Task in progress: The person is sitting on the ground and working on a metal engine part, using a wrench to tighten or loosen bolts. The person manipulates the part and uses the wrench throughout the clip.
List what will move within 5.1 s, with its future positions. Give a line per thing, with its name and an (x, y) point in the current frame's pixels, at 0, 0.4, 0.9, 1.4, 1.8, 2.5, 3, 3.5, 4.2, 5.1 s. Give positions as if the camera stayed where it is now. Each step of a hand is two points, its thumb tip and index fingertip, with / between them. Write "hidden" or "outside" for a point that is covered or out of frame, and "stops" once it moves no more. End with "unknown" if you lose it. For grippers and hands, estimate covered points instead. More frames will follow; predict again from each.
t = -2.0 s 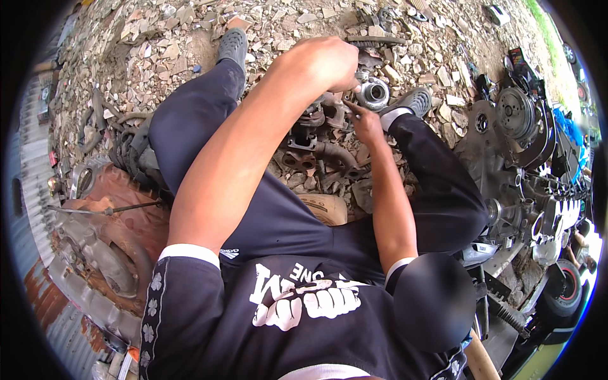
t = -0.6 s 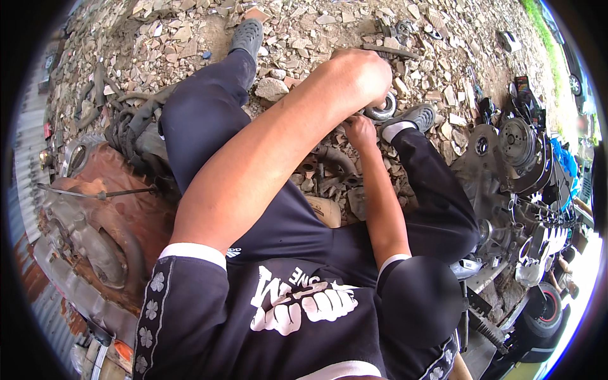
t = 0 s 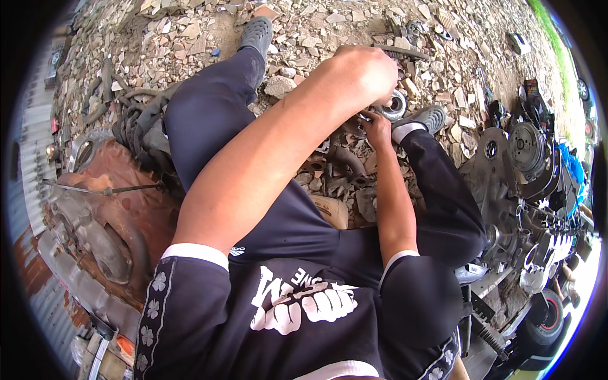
right hand: (361, 119)/(360, 109) (352, 125)/(354, 122) (355, 117)/(351, 113) (362, 118)/(368, 111) (343, 116)/(356, 105) (338, 113)/(351, 107) stops

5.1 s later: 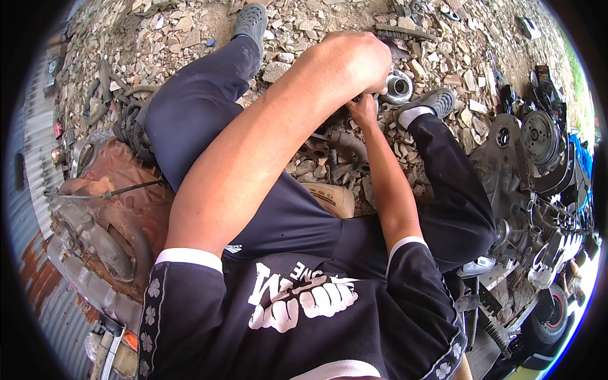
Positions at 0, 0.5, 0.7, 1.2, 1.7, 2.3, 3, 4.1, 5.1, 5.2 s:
metal wrench: (375, 100) (377, 101) (373, 98) (375, 99) (356, 95) (356, 98) (357, 101) hidden (363, 107) (361, 108)
rusty turbo and exhaust manifold assembly: (333, 127) (334, 128) (331, 128) (331, 126) (330, 127) (329, 146) (329, 131) (336, 148) (330, 137) (330, 135)
left hand: (378, 86)/(366, 67) (380, 87)/(369, 66) (374, 87)/(362, 66) (377, 89)/(363, 68) (377, 83)/(366, 65) (393, 83)/(377, 66) (371, 81)/(367, 71) (392, 90)/(384, 72) (385, 87)/(373, 66) (376, 90)/(367, 77)
right hand: (341, 98)/(356, 90) (345, 99)/(357, 88) (340, 98)/(351, 87) (343, 99)/(357, 89) (361, 106)/(358, 92) (351, 104)/(350, 101) (358, 105)/(362, 98) (363, 110)/(357, 100) (367, 113)/(363, 103) (363, 114)/(359, 105)

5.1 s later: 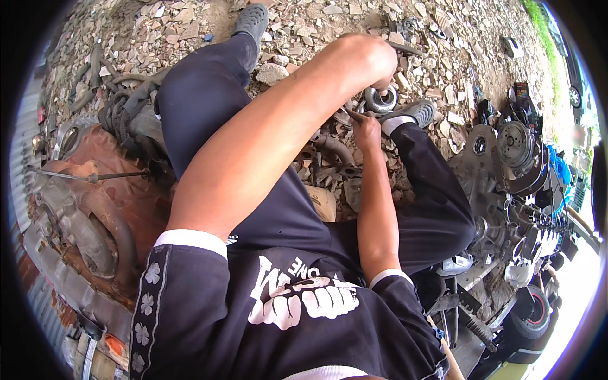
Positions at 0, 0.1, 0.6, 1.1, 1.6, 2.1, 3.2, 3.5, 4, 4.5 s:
metal wrench: (350, 113) (348, 113) (350, 112) (352, 111) (377, 114) (345, 113) (367, 107) (364, 111) (351, 115) (363, 108)
left hand: (380, 93)/(370, 73) (371, 95)/(363, 83) (314, 110)/(314, 105) (331, 109)/(334, 102) (339, 103)/(338, 96) (341, 100)/(339, 95) (345, 100)/(343, 92) (349, 98)/(351, 91) (350, 101)/(344, 94) (341, 101)/(338, 94)
right hand: (353, 119)/(350, 110) (350, 120)/(346, 111) (330, 118)/(332, 114) (353, 114)/(362, 101) (368, 113)/(376, 115) (346, 117)/(353, 118) (386, 111)/(385, 110) (382, 112)/(382, 113) (344, 111)/(351, 117) (376, 108)/(375, 107)

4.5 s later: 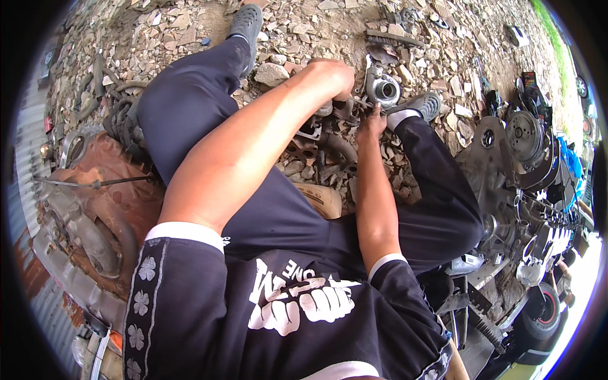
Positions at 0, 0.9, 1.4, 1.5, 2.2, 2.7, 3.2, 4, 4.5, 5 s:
metal wrench: (365, 104) (352, 121) (350, 114) (352, 114) (367, 104) (359, 107) (350, 112) hidden hidden hidden
rusty turbo and exhaust manifold assembly: (321, 127) (321, 153) (321, 142) (321, 139) (325, 134) (323, 131) (324, 135) (322, 128) (324, 133) (319, 128)
left hand: (337, 97)/(335, 90) (354, 97)/(355, 90) (348, 101)/(347, 91) (347, 102)/(345, 90) (350, 102)/(343, 91) (348, 99)/(342, 90) (350, 101)/(349, 91) (348, 98)/(340, 88) (346, 99)/(341, 91) (340, 100)/(335, 91)
right hand: (378, 102)/(377, 101) (342, 113)/(352, 115) (338, 111)/(346, 111) (341, 111)/(349, 113) (370, 97)/(375, 101) (369, 100)/(379, 101) (355, 107)/(361, 111) (353, 92)/(354, 96) (332, 100)/(346, 93) (334, 99)/(348, 92)

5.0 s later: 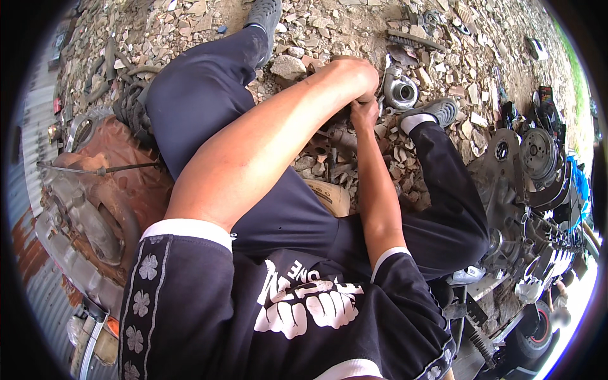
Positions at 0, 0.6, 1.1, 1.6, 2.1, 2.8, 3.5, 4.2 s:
rusty turbo and exhaust manifold assembly: (334, 125) (336, 127) (333, 124) (336, 124) (334, 120) (327, 112) stops
left hand: (358, 99)/(354, 89) (358, 96)/(354, 89) (358, 98)/(353, 87) (360, 98)/(354, 89) (360, 97)/(355, 85) (352, 97)/(346, 78) stops

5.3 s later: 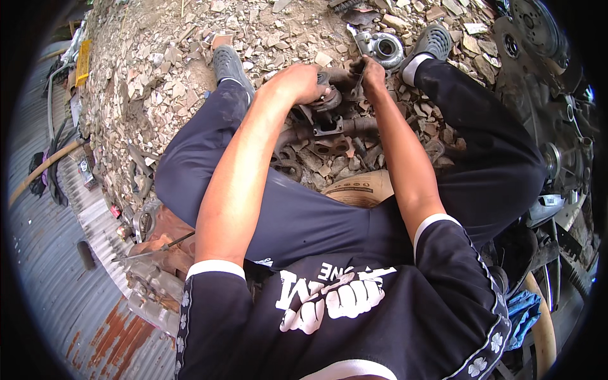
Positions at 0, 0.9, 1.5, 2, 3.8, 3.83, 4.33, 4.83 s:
metal wrench: (359, 78) (351, 91) (348, 84) (353, 75) (359, 80) (359, 80) (344, 76) (347, 77)
right hand: (366, 56)/(354, 64) (345, 85)/(352, 84) (353, 77)/(357, 90) (362, 59)/(368, 67) (369, 64)/(372, 68) (367, 63)/(370, 67) (338, 88)/(346, 79) (338, 80)/(346, 76)

